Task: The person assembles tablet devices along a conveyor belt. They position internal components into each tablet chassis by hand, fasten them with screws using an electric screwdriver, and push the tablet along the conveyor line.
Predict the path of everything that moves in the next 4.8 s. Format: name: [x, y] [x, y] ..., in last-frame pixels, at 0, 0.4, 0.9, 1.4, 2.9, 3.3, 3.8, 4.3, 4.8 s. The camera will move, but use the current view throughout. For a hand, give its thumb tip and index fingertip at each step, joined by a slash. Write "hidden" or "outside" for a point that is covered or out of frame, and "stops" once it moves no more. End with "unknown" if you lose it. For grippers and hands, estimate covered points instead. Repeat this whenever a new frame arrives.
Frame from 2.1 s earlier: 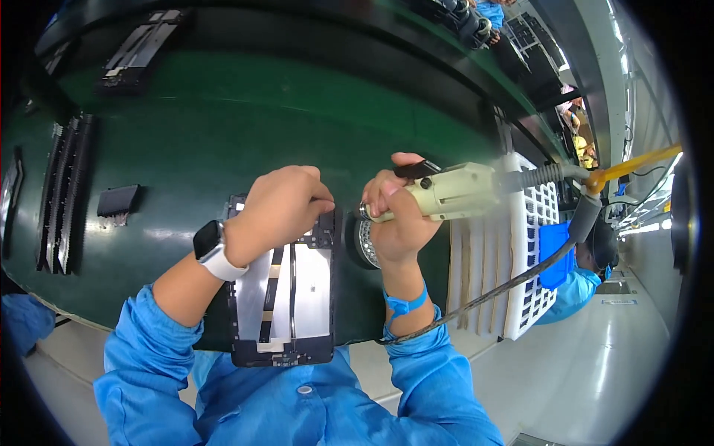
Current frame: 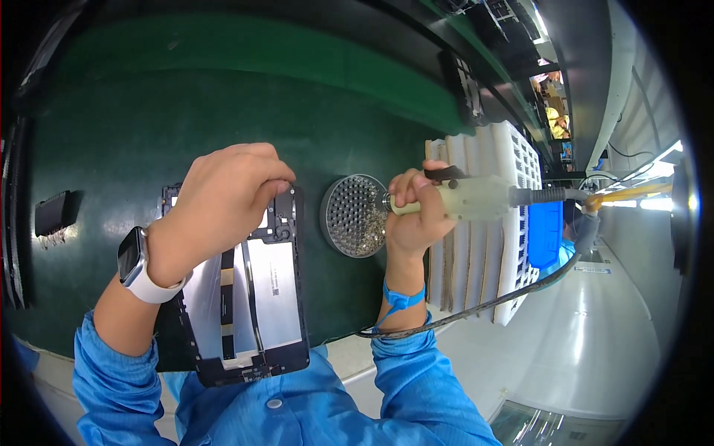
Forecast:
cream electric screwdriver: [469, 198] [464, 198] [462, 197] [464, 193] [511, 207] [403, 152] [417, 150] [431, 148] [450, 180]
open black and silver tablet chassis: [243, 288] [243, 286] [243, 287] [243, 285] [238, 286] [310, 283] [310, 283] [310, 283] [240, 280]
left hand: [277, 183]/[283, 179] [279, 184]/[285, 179] [281, 186]/[285, 180] [282, 182]/[287, 178] [297, 225]/[296, 208] [325, 242]/[376, 216] [571, 227]/[578, 226] [555, 318]/[577, 329] [248, 196]/[243, 176]
right hand: [420, 180]/[426, 163] [418, 178]/[423, 162] [415, 177]/[423, 162] [416, 175]/[425, 158] [454, 199]/[465, 144] [385, 144]/[399, 128] [388, 125]/[389, 119] [417, 145]/[431, 127] [404, 163]/[424, 146]

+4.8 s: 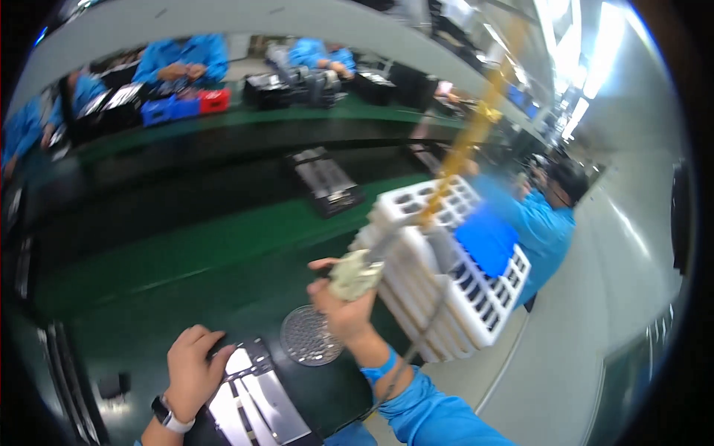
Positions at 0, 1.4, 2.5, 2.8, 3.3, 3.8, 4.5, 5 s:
cream electric screwdriver: [355, 274] [373, 265] [330, 281] [290, 291] [288, 315] [290, 319] [362, 281] [377, 284]
open black and silver tablet chassis: [252, 404] [258, 407] [261, 406] [265, 407] [266, 406] [267, 405] [255, 407] [246, 405]
left hand: [231, 350]/[222, 340] [252, 343]/[244, 339] [244, 333]/[238, 333] [246, 335]/[242, 336] [247, 335]/[245, 337] [245, 337]/[245, 336] [259, 379]/[252, 347] outside/[325, 445]
right hand: [313, 285]/[319, 266] [334, 270]/[335, 256] [296, 282]/[290, 255] [253, 306]/[244, 280] [253, 324]/[243, 298] [249, 337]/[242, 312] [312, 293]/[313, 270] [314, 299]/[317, 274]

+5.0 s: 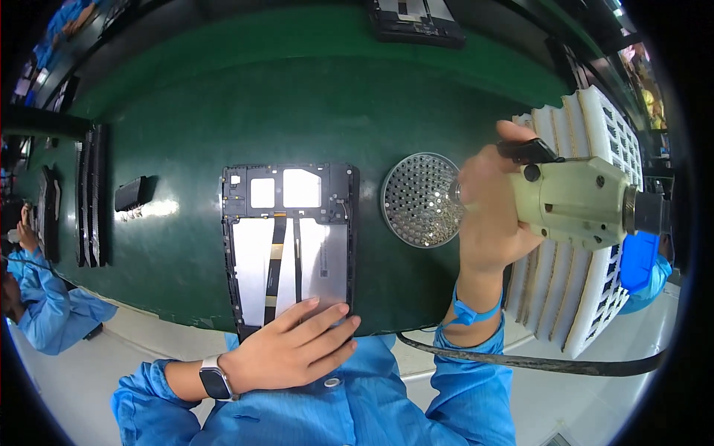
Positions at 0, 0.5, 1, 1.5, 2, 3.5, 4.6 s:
cream electric screwdriver: [569, 201] [601, 212] [587, 194] [548, 189] [527, 172] [554, 183] [554, 187]
open black and silver tablet chassis: [290, 251] [287, 245] [290, 248] [180, 39] [144, 26] stops
open black and silver tablet chassis: [415, 18] [415, 18] [415, 18] [415, 18] outside [299, 160] [294, 173]
left hand: [328, 360]/[349, 346] [332, 354]/[353, 343] [331, 361]/[350, 343] [252, 99]/[267, 74] [362, 51]/[344, 7] [167, 176]/[162, 163] [339, 74]/[330, 72]
right hand: [472, 159]/[498, 127] [550, 169]/[567, 140] [539, 163]/[554, 135] [495, 162]/[516, 141] [472, 157]/[495, 135] [499, 166]/[518, 141] [489, 158]/[511, 132]

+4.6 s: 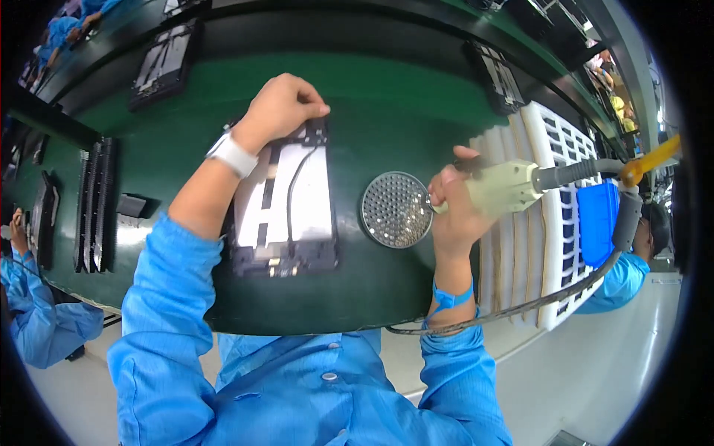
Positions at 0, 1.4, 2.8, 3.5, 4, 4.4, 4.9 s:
cream electric screwdriver: [499, 187] [513, 195] [507, 183] [415, 146] [410, 144] [489, 163] [498, 185]
open black and silver tablet chassis: [284, 195] [311, 281] [303, 279] [295, 278] [296, 277] [292, 277] [290, 277]
small black speaker module: [316, 125] hidden hidden [323, 206] stops
left hand: [324, 111]/[316, 109] [338, 198]/[327, 198] [326, 189]/[325, 183] [317, 185]/[317, 180] stops
right hand: [443, 171]/[459, 150] [468, 179]/[466, 175] [444, 170]/[461, 142] [342, 151]/[347, 127] [330, 157]/[339, 134] [425, 149]/[424, 116] [450, 172]/[455, 152]

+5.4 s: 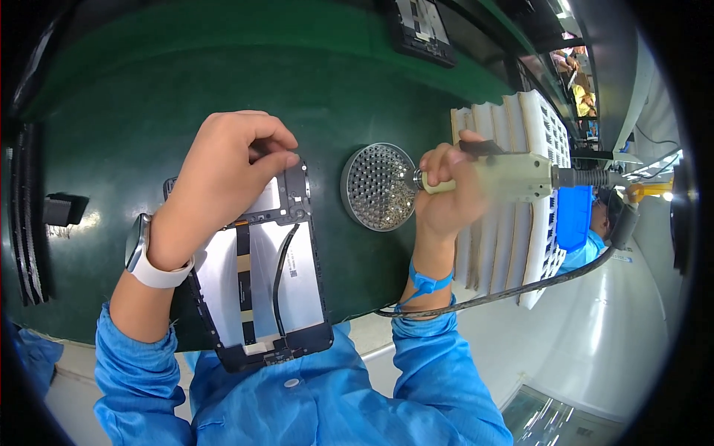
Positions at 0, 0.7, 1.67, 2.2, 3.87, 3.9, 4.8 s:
cream electric screwdriver: [508, 177] [503, 169] [440, 172] [427, 179] [446, 165] [443, 162] [493, 153]
open black and silver tablet chassis: [257, 271] [257, 264] [225, 269] [226, 275] outside stops
open black and silver tablet chassis: [422, 28] [422, 28] [422, 28] [422, 28] outside outside [251, 155]
left hand: [287, 157]/[288, 148] [287, 157]/[289, 150] [295, 154]/[295, 147] [294, 156]/[296, 148] [323, 46]/[314, 3] [334, 43]/[324, 2] [81, 201]/[65, 160]
right hand: [456, 156]/[462, 132] [449, 148]/[454, 132] [346, 163]/[359, 114] [315, 172]/[334, 125] [393, 152]/[419, 134] [391, 150]/[418, 131] [434, 138]/[452, 121]

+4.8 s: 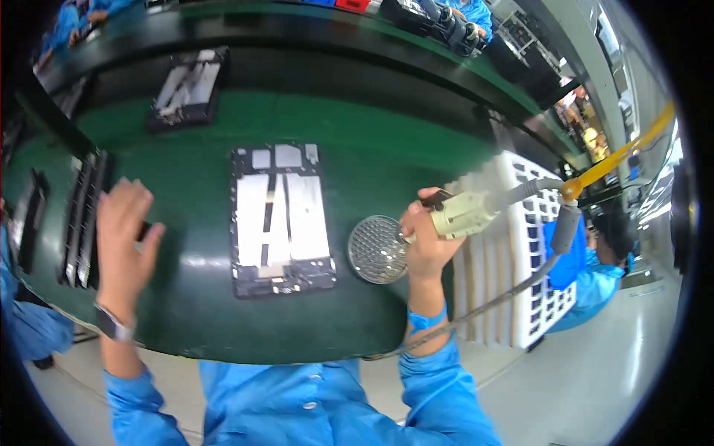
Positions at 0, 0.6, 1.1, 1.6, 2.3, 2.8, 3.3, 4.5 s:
cream electric screwdriver: [463, 213] [471, 204] [456, 192] [460, 198] [462, 217] [464, 216] [414, 202] [389, 197]
open black and silver tablet chassis: [281, 220] [281, 220] [281, 220] [281, 220] [278, 221] [282, 227] [289, 314] [291, 319]
small black speaker module: hidden hidden hidden [125, 205] [314, 154] [313, 167] [310, 247] [312, 251]
left hand: [151, 226]/[146, 194] [133, 214]/[130, 196] [129, 214]/[127, 196] [130, 209]/[127, 198] [318, 144]/[313, 137] [316, 152]/[313, 147] [304, 233]/[305, 231] [302, 232]/[306, 233]
right hand: [412, 208]/[427, 193] [428, 195]/[435, 179] [411, 187]/[420, 173] [415, 189]/[424, 174] [418, 206]/[431, 186] [420, 208]/[431, 189] [355, 204]/[359, 172] [328, 205]/[331, 180]

